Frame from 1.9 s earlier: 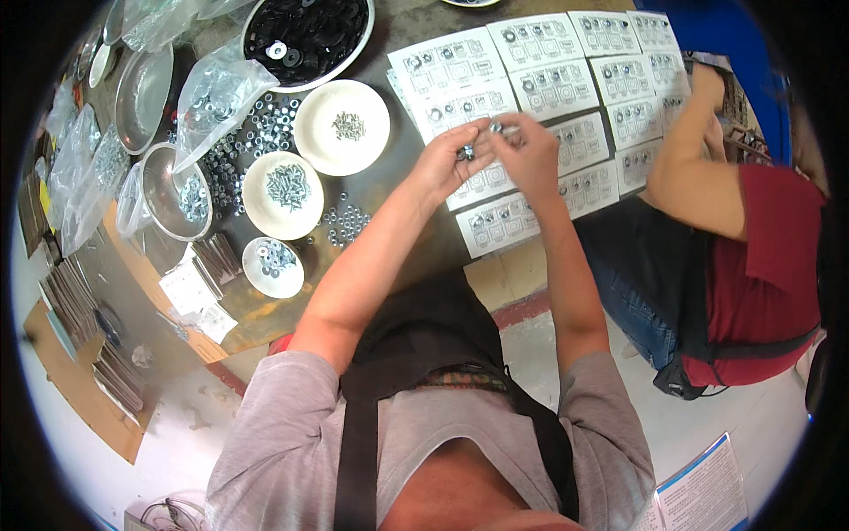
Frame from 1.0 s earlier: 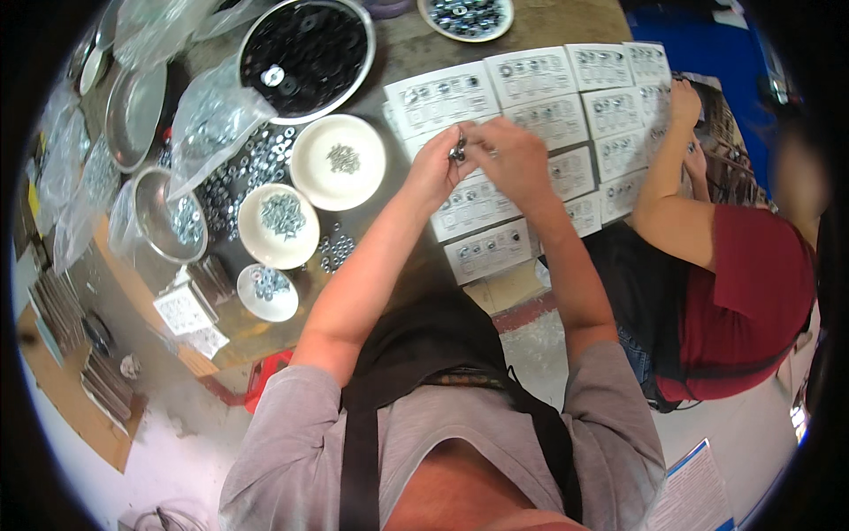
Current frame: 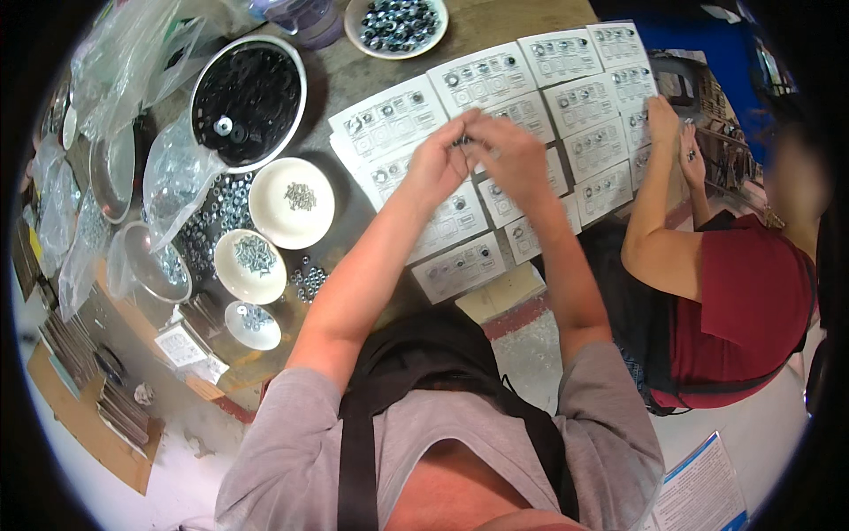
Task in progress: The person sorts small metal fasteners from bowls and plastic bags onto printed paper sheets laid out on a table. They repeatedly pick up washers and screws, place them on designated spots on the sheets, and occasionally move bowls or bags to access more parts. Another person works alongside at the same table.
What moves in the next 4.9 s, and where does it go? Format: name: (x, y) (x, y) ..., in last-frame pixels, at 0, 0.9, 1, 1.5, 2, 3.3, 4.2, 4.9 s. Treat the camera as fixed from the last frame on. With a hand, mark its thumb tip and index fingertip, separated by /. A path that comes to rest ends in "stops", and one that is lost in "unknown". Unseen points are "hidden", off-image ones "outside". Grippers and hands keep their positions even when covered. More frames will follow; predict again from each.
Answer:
small white bowl of washers: (252, 325) (252, 325) (252, 325) (252, 325) (252, 325) (252, 325) (252, 325) (335, 315)
handful of dark cap nuts: (462, 142) (494, 186) (505, 195) (544, 167) (541, 165) hidden hidden hidden
left hand: (457, 123)/(478, 115) (487, 152)/(514, 165) (490, 156)/(507, 165) (413, 19)/(418, 6) (411, 8)/outside (456, 310)/(457, 311) (158, 341)/(182, 330) (316, 337)/(317, 324)
right hand: (480, 139)/(479, 129) (500, 193)/(501, 177) (513, 197)/(517, 187) (539, 171)/(544, 164) (539, 169)/(547, 160) (561, 217)/(572, 210) (319, 324)/(322, 312) (375, 305)/(372, 300)

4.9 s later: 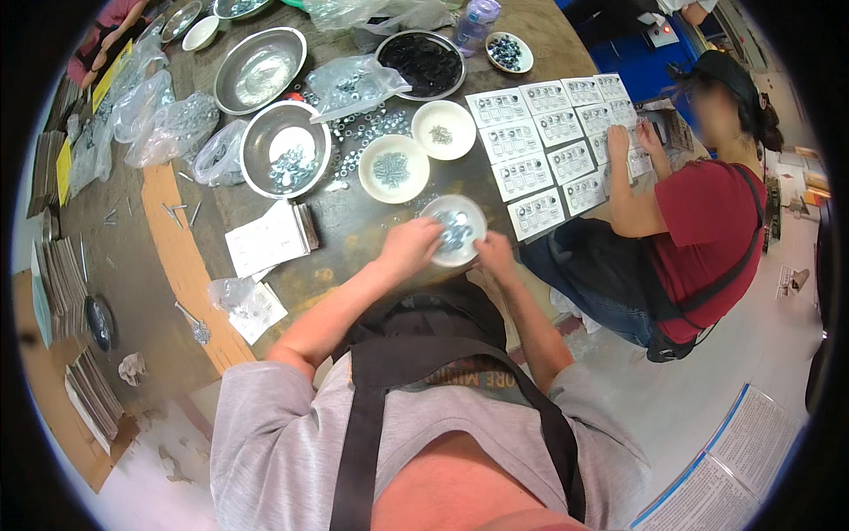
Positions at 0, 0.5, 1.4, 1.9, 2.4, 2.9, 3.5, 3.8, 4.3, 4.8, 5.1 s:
small white bowl of washers: (452, 230) (558, 79) (544, 53) (544, 53) (544, 53) (544, 53) (544, 53) (544, 53) hidden hidden hidden
handful of thin silver washers: hidden hidden hidden (540, 59) (535, 50) (500, 154) (473, 184) (472, 185) (493, 180) (480, 185) (478, 180)
left hand: (439, 241)/(441, 230) (485, 106)/(484, 108) (487, 91)/(484, 93) (485, 126)/(486, 124) (479, 143)/(483, 142) (493, 142)/(505, 141) (479, 171)/(484, 170) (476, 170)/(479, 164) (492, 176)/(502, 165) (481, 173)/(488, 175) (479, 168)/(484, 167)
right hand: (475, 239)/(469, 240) (562, 102)/(556, 99) (531, 58)/(533, 54) (537, 54)/(536, 53) (532, 50)/(532, 49) (510, 151)/(507, 139) (484, 124)/(485, 120) (484, 124)/(487, 119) (502, 180)/(500, 170) (503, 157)/(504, 156) (497, 154)/(500, 155)

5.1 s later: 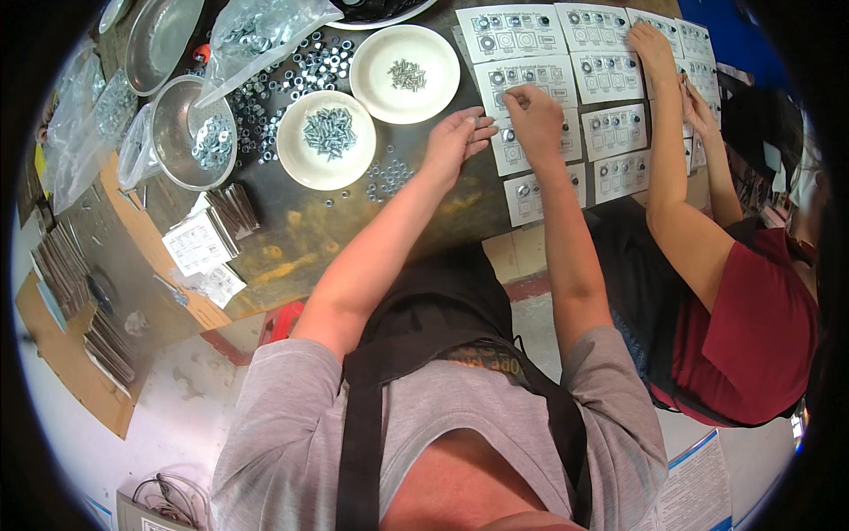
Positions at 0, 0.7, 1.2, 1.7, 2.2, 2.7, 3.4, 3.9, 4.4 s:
handful of thin silver washers: (470, 133) (478, 166) (505, 206) (514, 232) (495, 213) (517, 216) (536, 195) (578, 157) (560, 142)
left hand: (472, 117)/(483, 113) (485, 162)/(494, 153) (507, 200)/(510, 201) (519, 224)/(520, 230) (501, 205)/(503, 202) (517, 213)/(520, 208) (549, 187)/(553, 180) (577, 159)/(580, 151) (567, 137)/(570, 127)
right hand: (506, 97)/(511, 97) (517, 155)/(520, 152) (515, 199)/(513, 191) (523, 236)/(525, 230) (522, 205)/(527, 203) (523, 217)/(521, 215) (601, 182)/(600, 185) (591, 154)/(585, 153) (589, 137)/(588, 139)

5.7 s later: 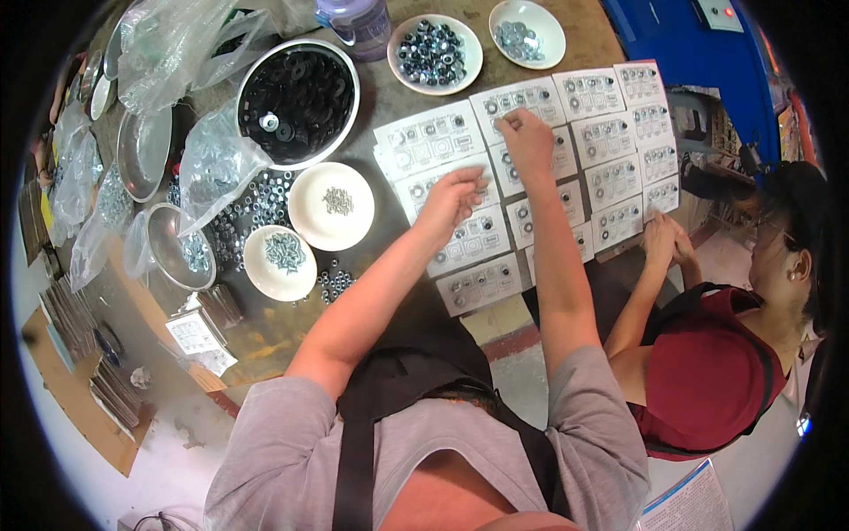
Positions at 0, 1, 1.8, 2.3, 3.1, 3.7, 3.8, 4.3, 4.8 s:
steel bowl of washers: (180, 247) (180, 247) (200, 259) (224, 308) (404, 316) (389, 292) (408, 300) (396, 299) (382, 284)
left hand: (472, 185)/(481, 172) (311, 143)/(325, 133) (247, 255)/(249, 245) (279, 321)/(279, 310) (284, 237)/(283, 224) (302, 178)/(303, 176) (304, 214)/(306, 208) (346, 282)/(353, 271) (354, 274)/(356, 261)
right hand: (499, 122)/(507, 122) (484, 230)/(484, 234) (380, 331)/(383, 325) (296, 312)/(311, 279) (448, 323)/(446, 312) (433, 304)/(431, 295) (444, 310)/(442, 300) (436, 306)/(435, 297) (410, 286)/(407, 283)

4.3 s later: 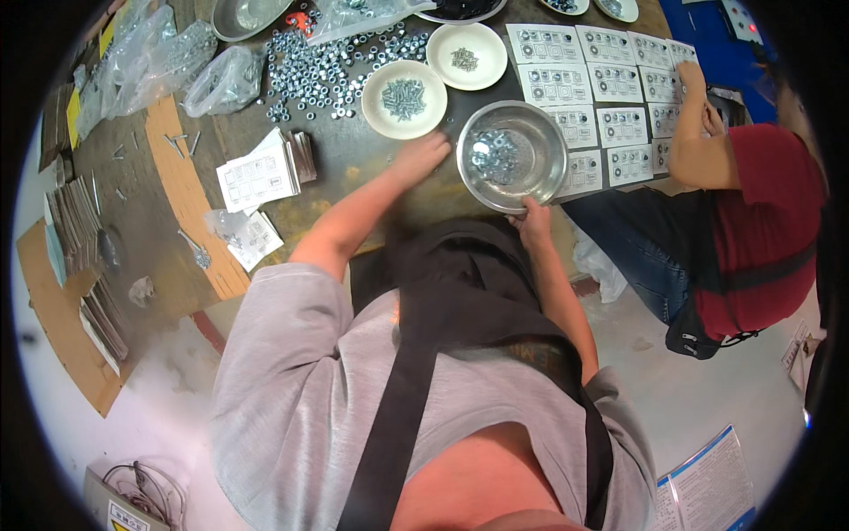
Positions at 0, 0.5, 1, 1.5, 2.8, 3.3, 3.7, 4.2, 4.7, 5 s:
steel bowl of washers: (512, 157) (504, 133) (500, 137) (493, 138) stops
handful of silver washers: hidden hidden hidden (487, 127) (500, 145) (536, 152) (548, 158) (551, 159) (544, 158) (546, 163)
left hand: (439, 160)/(449, 149) (465, 136)/(471, 123) (481, 140)/(482, 133) (492, 133)/(486, 135) (502, 114)/(520, 128) (539, 128)/(556, 133) (543, 132)/(560, 132) (544, 133)/(565, 133) (539, 135)/(559, 136) (541, 138)/(561, 139)
right hand: (523, 198)/(519, 192) (503, 172)/(496, 173) (495, 175)/(487, 177) (494, 185)/(486, 195) (531, 163)/(540, 152) (538, 164)/(556, 143) (554, 172)/(565, 151) (550, 166)/(565, 139) stops

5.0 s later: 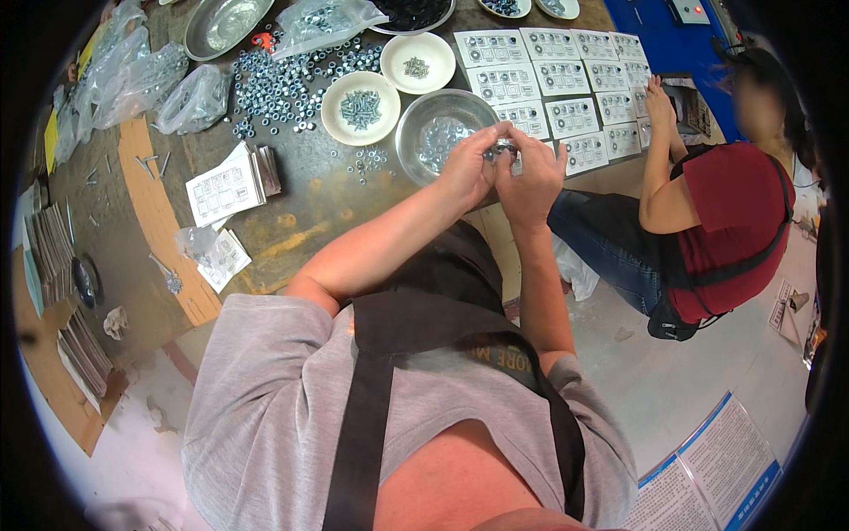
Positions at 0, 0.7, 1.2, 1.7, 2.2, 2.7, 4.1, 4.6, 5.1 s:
handful of silver washers: (499, 150) (510, 154) (512, 162) (513, 171) (500, 180) (507, 196) (505, 187) (518, 183) (496, 166)
left hand: (492, 128)/(512, 127) (507, 137)/(524, 135) (510, 143)/(531, 145) (506, 147)/(526, 155) (500, 163)/(508, 177) (518, 178)/(518, 197) (516, 169)/(519, 190) (527, 162)/(530, 187) (501, 142)/(513, 166)
right hand: (501, 154)/(511, 127) (525, 163)/(533, 144) (521, 169)/(533, 146) (514, 171)/(528, 148) (504, 184)/(519, 158) (524, 198)/(534, 169) (532, 181)/(540, 167) (538, 175)/(543, 154) (516, 136)/(522, 125)

